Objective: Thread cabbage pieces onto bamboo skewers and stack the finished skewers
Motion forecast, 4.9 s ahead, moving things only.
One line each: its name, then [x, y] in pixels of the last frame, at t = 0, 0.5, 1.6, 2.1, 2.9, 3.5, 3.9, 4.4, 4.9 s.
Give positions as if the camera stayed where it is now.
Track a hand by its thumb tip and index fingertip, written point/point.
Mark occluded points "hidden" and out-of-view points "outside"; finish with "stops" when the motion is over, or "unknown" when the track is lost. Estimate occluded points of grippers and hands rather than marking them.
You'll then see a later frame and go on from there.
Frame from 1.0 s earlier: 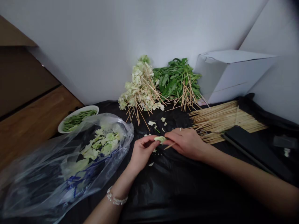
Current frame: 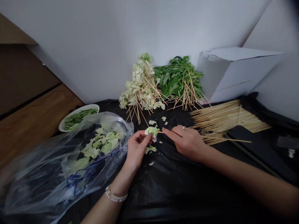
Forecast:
bamboo skewer: [162, 132] [161, 133] [162, 135] [170, 124] [169, 126] stops
large pale green cabbage piece: [152, 131] [152, 132] [155, 134] [162, 123] [160, 126] stops
left hand: [153, 134]/[151, 135] [153, 136]/[151, 135] [155, 139]/[155, 138] [149, 138]/[149, 134] [147, 135]/[150, 132] [152, 138]/[152, 136] [152, 137]/[153, 137] [154, 141]/[153, 141] [156, 140]/[157, 135]
right hand: [174, 135]/[164, 130] [174, 136]/[164, 131] [170, 139]/[164, 135] [178, 128]/[172, 125] [176, 129]/[171, 127] stops

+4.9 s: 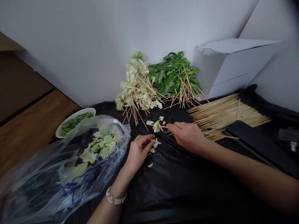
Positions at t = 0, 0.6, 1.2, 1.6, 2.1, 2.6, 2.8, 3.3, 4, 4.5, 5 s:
bamboo skewer: [165, 127] [165, 127] [165, 127] [162, 130] [161, 133] [162, 132] [162, 133] [161, 135] [179, 113] [164, 117] [152, 126]
large pale green cabbage piece: [157, 126] [157, 127] [157, 127] [155, 130] [154, 133] [154, 132] [154, 133] [153, 136] [171, 111] [158, 117] [146, 130]
small whitish cabbage piece: [156, 143] [157, 145] [157, 145] [140, 132] [140, 131] [141, 131] [142, 132] [143, 135] [165, 111] [152, 117] [138, 131]
left hand: [153, 141]/[154, 136] [155, 145]/[158, 140] [154, 145]/[156, 144] [145, 135]/[141, 131] [145, 135]/[142, 130] [144, 134]/[142, 130] [144, 135]/[142, 132] [146, 138]/[143, 135] [161, 147]/[162, 145] [165, 156]/[165, 154] [164, 156]/[165, 153]
right hand: [172, 130]/[168, 129] [173, 129]/[169, 128] [172, 129]/[169, 128] [170, 133]/[166, 131] [170, 135]/[164, 132] [171, 134]/[165, 132] [171, 134]/[164, 132] [172, 135]/[165, 136] [179, 116]/[175, 113] [162, 115]/[166, 116] [151, 125]/[152, 123]

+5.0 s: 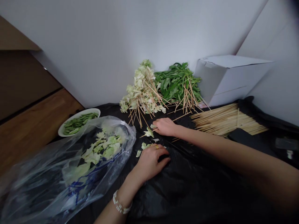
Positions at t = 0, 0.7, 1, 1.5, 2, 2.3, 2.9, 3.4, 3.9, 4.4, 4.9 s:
bamboo skewer: [156, 129] [170, 123] [173, 123] [171, 128] [166, 132] [166, 134] [166, 133] [166, 135] [166, 137] [171, 127] [170, 128]
large pale green cabbage piece: [150, 133] [161, 122] [167, 122] [164, 129] [161, 132] [160, 134] [161, 133] [160, 135] [160, 137] [165, 127] [164, 128]
small whitish cabbage piece: [147, 133] [158, 121] [165, 121] [161, 127] [157, 131] [157, 133] [158, 132] [157, 134] [158, 136] [162, 125] [161, 126]
small pale cabbage scrap: [153, 126] [166, 146] [166, 146] [166, 146] [166, 146] [166, 146] [166, 146] [166, 146] [166, 146] [166, 145] [152, 135]
folded whitish cabbage piece: hidden hidden [149, 145] [150, 135] [146, 131] [146, 132] [147, 131] [150, 133] [155, 135] [159, 125] [158, 126]
left hand: [170, 159]/[170, 156] [154, 142]/[152, 150] [155, 142]/[154, 141] [153, 138]/[150, 135] [151, 135]/[147, 135] [151, 136]/[148, 135] [149, 134]/[144, 134] [151, 137]/[148, 136] [154, 139]/[152, 136] [165, 152]/[169, 148] [153, 138]/[148, 131]
right hand: [155, 128]/[156, 127] [169, 129]/[165, 127] [175, 126]/[171, 127] [176, 131]/[170, 126] [178, 135]/[168, 131] [177, 136]/[167, 132] [177, 136]/[168, 132] [176, 139]/[168, 134] [177, 139]/[168, 135] [181, 131]/[173, 126] [180, 132]/[172, 127]

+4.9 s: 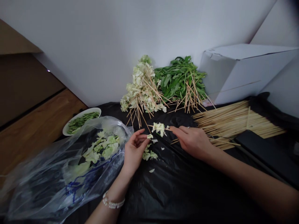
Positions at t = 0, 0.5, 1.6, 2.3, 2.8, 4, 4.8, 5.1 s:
bamboo skewer: [168, 129] [164, 137] [164, 136] [167, 133] [166, 134] [164, 135] stops
large pale green cabbage piece: [162, 129] [158, 137] [158, 136] [160, 133] [160, 134] stops
small whitish cabbage piece: [158, 128] [155, 136] [155, 136] [157, 132] [157, 133] [156, 134] stops
small pale cabbage scrap: [150, 136] [142, 133] [147, 135] [152, 132] [152, 133] [151, 135] stops
folded whitish cabbage piece: [155, 127] [151, 136] [152, 136] [155, 132] [154, 133] [153, 134] stops
light green cabbage piece: hidden hidden hidden [143, 147] [144, 146] [144, 133] stops
left hand: [150, 139]/[145, 132] [143, 135]/[142, 133] [144, 136]/[140, 132] [142, 139]/[141, 140] [145, 147]/[144, 148] [145, 137]/[143, 135] [147, 138]/[144, 137] [147, 139]/[145, 136]
right hand: [178, 134]/[171, 128] [174, 140]/[167, 135] [174, 140]/[167, 135] [179, 137]/[169, 132] [178, 137]/[168, 133] [176, 138]/[167, 133] [173, 140]/[166, 135] [173, 141]/[166, 135]

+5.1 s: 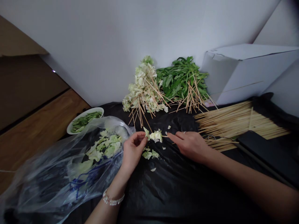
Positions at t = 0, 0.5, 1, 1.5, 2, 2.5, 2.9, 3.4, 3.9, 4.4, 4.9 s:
small pale cabbage scrap: [152, 136] [154, 133] [153, 134] [153, 134] [153, 135] [152, 136] [152, 137] [152, 137] [153, 137] [152, 137] [155, 130]
light green cabbage piece: [147, 133] [149, 133] [148, 132] [148, 137] [147, 135] [146, 135] [146, 135] [146, 136] [148, 136] [150, 137] [152, 130]
left hand: [149, 138]/[147, 135] [150, 139]/[146, 132] [150, 138]/[147, 138] [150, 138]/[146, 139] [146, 136]/[145, 134] [145, 136]/[144, 134] [146, 136]/[145, 132] [144, 136]/[143, 133] [147, 137]/[147, 135] [150, 139]/[147, 133] [154, 157]/[150, 154]
right hand: [175, 140]/[168, 135] [178, 138]/[169, 134] [177, 138]/[168, 134] [176, 139]/[168, 134] [175, 139]/[168, 134] [174, 140]/[167, 136] [174, 140]/[168, 136] [174, 141]/[167, 136] [174, 140]/[167, 135] [174, 141]/[168, 137] [180, 135]/[171, 133]

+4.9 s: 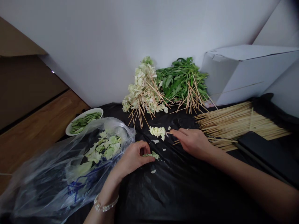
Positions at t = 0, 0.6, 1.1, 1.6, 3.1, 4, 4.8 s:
small green cabbage piece: [147, 155] [146, 139] [145, 135] [147, 134] [152, 128] [150, 131] [151, 131]
small green cabbage piece: [156, 156] [156, 156] [156, 156] [156, 156] [155, 155] [144, 137] hidden
left hand: [154, 158]/[150, 155] [146, 140]/[144, 142] [145, 136]/[142, 135] [146, 136]/[144, 134] [158, 157]/[155, 154] [146, 140]/[145, 139] [139, 154]/[138, 155]
right hand: [180, 136]/[171, 134] [178, 137]/[170, 133] [176, 140]/[168, 136] [176, 139]/[169, 135] [180, 133]/[172, 129] stops

